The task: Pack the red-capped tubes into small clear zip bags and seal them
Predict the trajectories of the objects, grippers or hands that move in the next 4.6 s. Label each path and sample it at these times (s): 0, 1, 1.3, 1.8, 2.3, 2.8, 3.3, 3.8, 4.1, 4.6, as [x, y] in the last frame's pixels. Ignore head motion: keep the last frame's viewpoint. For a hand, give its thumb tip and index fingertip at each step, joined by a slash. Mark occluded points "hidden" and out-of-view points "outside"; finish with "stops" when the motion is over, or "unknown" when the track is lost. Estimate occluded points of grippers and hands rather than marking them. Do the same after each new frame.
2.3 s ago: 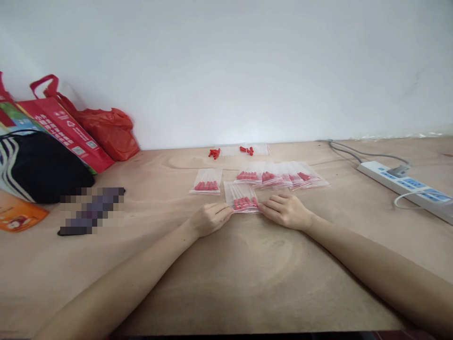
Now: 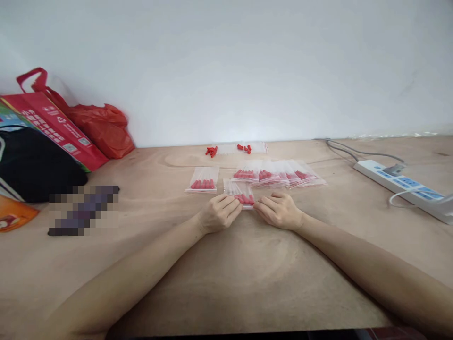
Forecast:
clear zip bag of red-capped tubes: [239, 194] [238, 195] [237, 195] [232, 193] [232, 198] [215, 185] [203, 174] stops
clear zip bag of red-capped tubes: [246, 171] [246, 171] [246, 171] [246, 171] [246, 171] [243, 169] [246, 192] [241, 188] stops
left hand: [239, 209]/[242, 208] [232, 216]/[239, 215] [234, 213]/[240, 211] [229, 210]/[223, 210] [229, 204]/[215, 190] [203, 180]/[208, 174] [234, 212]/[233, 205] [233, 206]/[236, 203] [227, 201]/[231, 202] [228, 202]/[231, 202]
right hand: [258, 206]/[259, 209] [249, 211]/[246, 209] [246, 211]/[243, 211] [252, 200]/[253, 202] [248, 199]/[249, 198] [252, 177]/[250, 177] [267, 208]/[259, 205] [259, 198]/[255, 197] [261, 200]/[256, 201] [261, 199]/[260, 200]

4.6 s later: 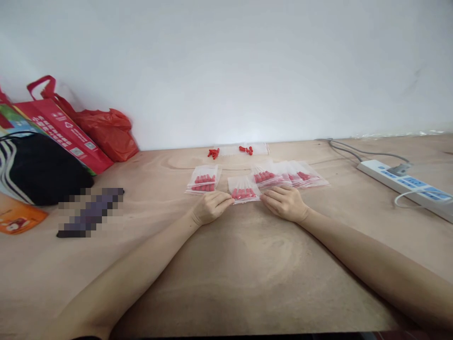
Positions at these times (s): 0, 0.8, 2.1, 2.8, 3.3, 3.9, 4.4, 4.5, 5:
clear zip bag of red-capped tubes: [243, 189] [241, 189] [202, 171] [183, 180] stops
clear zip bag of red-capped tubes: [264, 174] [264, 174] [264, 174] [258, 177] [245, 186] stops
left hand: [231, 203]/[233, 203] [230, 204]/[234, 204] [197, 172]/[199, 167] [194, 181]/[195, 175] [234, 201]/[238, 200] [236, 202]/[236, 203] [235, 198]/[239, 199] stops
right hand: [264, 200]/[262, 201] [251, 202]/[248, 201] [267, 189]/[268, 176] [271, 184]/[264, 184] [262, 195]/[259, 197] [259, 198]/[255, 199] [257, 196]/[257, 198] [255, 196]/[255, 197] [243, 197]/[243, 198]

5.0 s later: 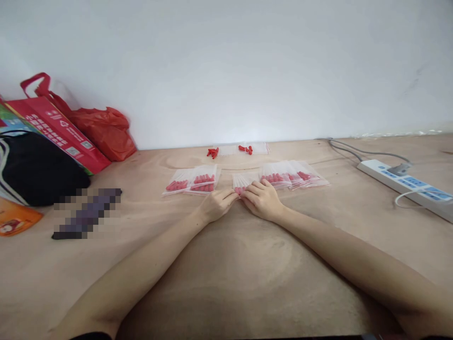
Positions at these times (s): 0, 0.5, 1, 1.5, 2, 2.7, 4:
clear zip bag of red-capped tubes: [244, 185] [243, 183] [242, 184] [242, 185] [243, 184] [240, 187] [188, 178]
left hand: [237, 199]/[239, 198] [229, 195]/[231, 196] [245, 199]/[245, 198] [246, 199]/[245, 197] [236, 197]/[236, 197] [231, 181]/[235, 183] [241, 192]/[246, 185]
right hand: [243, 197]/[243, 198] [260, 193]/[260, 194] [252, 196]/[254, 197] [252, 197]/[250, 198] [258, 195]/[256, 196] [259, 195]/[256, 197] [276, 180]/[277, 184]

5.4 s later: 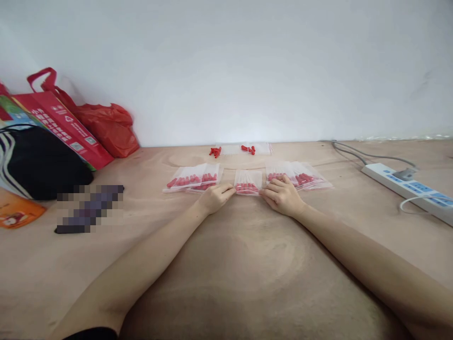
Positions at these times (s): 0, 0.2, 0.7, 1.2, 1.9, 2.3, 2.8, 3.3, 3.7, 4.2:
clear zip bag of red-capped tubes: [248, 182] [247, 183] [244, 183] [240, 184] [246, 182] [241, 187] [221, 177] stops
clear zip bag of red-capped tubes: [277, 173] [277, 173] [277, 173] [277, 173] [277, 173] [277, 173] [279, 174] [267, 180] [261, 188] [259, 186]
left hand: [233, 193]/[236, 192] [233, 194]/[233, 194] [243, 197]/[244, 195] [246, 201]/[244, 202] [231, 193]/[232, 193] [231, 185]/[235, 181] [219, 177]/[216, 172] [242, 196]/[243, 189] [252, 202]/[252, 203] [246, 199]/[248, 198]
right hand: [262, 193]/[262, 196] [263, 192]/[262, 195] [258, 193]/[259, 197] [252, 198]/[253, 202] [263, 192]/[262, 197] [259, 195]/[258, 199] [278, 186]/[275, 177] [270, 186]/[268, 189] [265, 198]/[262, 198] [276, 200]/[274, 201]

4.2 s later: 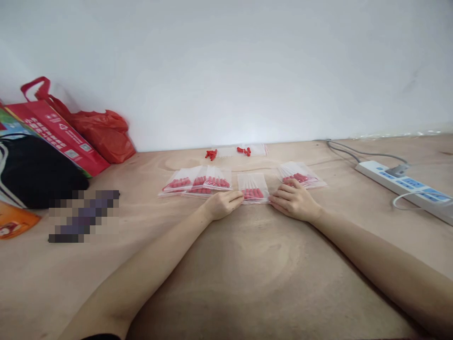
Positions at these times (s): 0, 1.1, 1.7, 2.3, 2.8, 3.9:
clear zip bag of red-capped tubes: [253, 188] [252, 189] [250, 188] [257, 186] [252, 187] [229, 176]
clear zip bag of red-capped tubes: [291, 175] [291, 175] [291, 175] [291, 175] [291, 175] [276, 182]
left hand: [242, 201]/[244, 200] [254, 203]/[253, 203] [252, 204]/[252, 203] [242, 196]/[244, 194] [241, 194]/[243, 197] [265, 200]/[264, 194]
right hand: [272, 201]/[271, 202] [261, 202]/[263, 204] [261, 202]/[261, 205] [274, 197]/[271, 199] [270, 200]/[269, 200] [283, 182]/[286, 177]

